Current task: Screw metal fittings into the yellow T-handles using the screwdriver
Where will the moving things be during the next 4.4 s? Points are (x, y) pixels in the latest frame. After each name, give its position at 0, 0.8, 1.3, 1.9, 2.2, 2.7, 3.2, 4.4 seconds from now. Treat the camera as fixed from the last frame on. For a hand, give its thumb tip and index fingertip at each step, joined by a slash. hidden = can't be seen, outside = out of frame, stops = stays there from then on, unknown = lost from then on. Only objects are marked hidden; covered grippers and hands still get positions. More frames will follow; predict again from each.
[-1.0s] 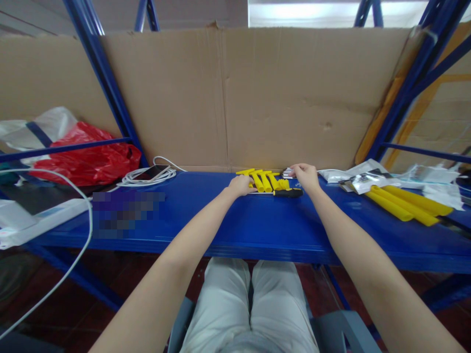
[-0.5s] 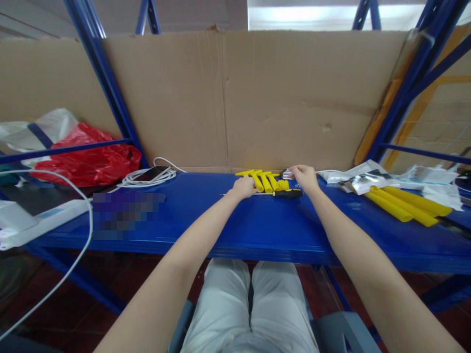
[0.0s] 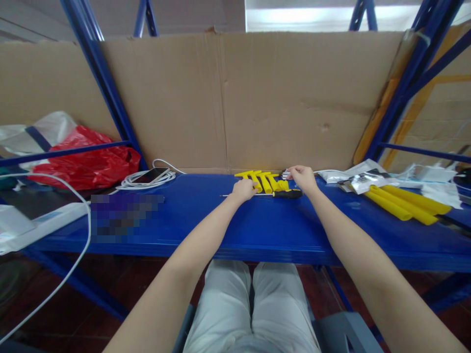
yellow T-handle: (400, 198) (400, 198) (394, 195) (388, 191) (385, 192) (364, 166) (306, 157) (274, 179)
black and white packaging card: (364, 182) (364, 182) (364, 182) (364, 182) (362, 179) (349, 161) (297, 140) (270, 162)
left hand: (257, 190)/(256, 185) (251, 190)/(254, 185) (252, 189)/(256, 184) (256, 190)/(260, 185) (256, 189)/(262, 187) (255, 188)/(261, 187) (253, 189)/(257, 189) (270, 174)/(270, 166)
right hand: (289, 170)/(285, 172) (306, 161)/(303, 161) unknown

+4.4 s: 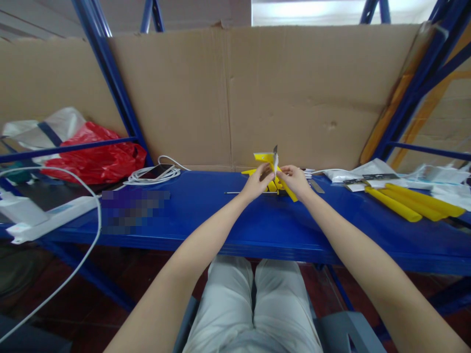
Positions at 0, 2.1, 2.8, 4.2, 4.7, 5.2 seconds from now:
yellow T-handle: (280, 176) (239, 181) (239, 181) (241, 181) stops
black and white packaging card: (276, 160) (273, 172) (286, 167) (298, 166) stops
left hand: (275, 172)/(275, 164) (236, 171)/(235, 165) (238, 173)/(238, 167) (241, 173)/(243, 168) (241, 172)/(242, 167) (246, 172)/(248, 169)
right hand: (271, 170)/(279, 171) (282, 160)/(292, 169) (297, 157)/(297, 159) (309, 162)/(313, 160) (317, 164)/(321, 159) (316, 163)/(319, 157)

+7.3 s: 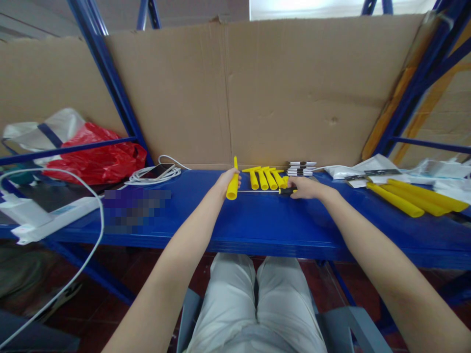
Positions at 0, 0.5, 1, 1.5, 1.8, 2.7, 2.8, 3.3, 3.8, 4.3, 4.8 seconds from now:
black-handled screwdriver: (284, 191) (284, 188) (294, 178) (297, 174) stops
right hand: (293, 195)/(288, 190) (293, 191)/(287, 185) (302, 181)/(293, 177) (306, 177)/(297, 172) (306, 178)/(297, 172) (306, 177)/(297, 172) (305, 177)/(297, 172) (306, 177)/(298, 172) (308, 170)/(304, 166) (308, 173)/(304, 168) (303, 176)/(303, 172)

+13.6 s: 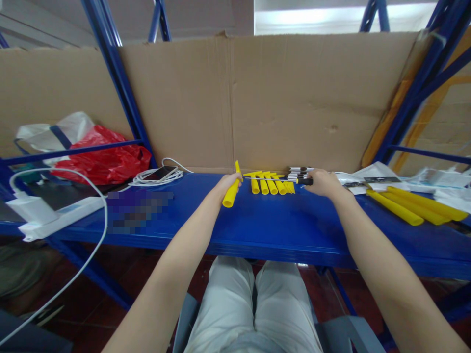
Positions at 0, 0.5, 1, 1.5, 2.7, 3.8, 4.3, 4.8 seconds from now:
black-handled screwdriver: (300, 181) (299, 183) (301, 183) (300, 185) (300, 184) (300, 184) (300, 184) (290, 193)
right hand: (307, 185)/(305, 181) (305, 186)/(304, 185) (307, 187)/(305, 182) (306, 189)/(305, 185) (304, 188)/(303, 185) (303, 188)/(304, 183) (303, 188)/(304, 183) (293, 196)/(296, 192)

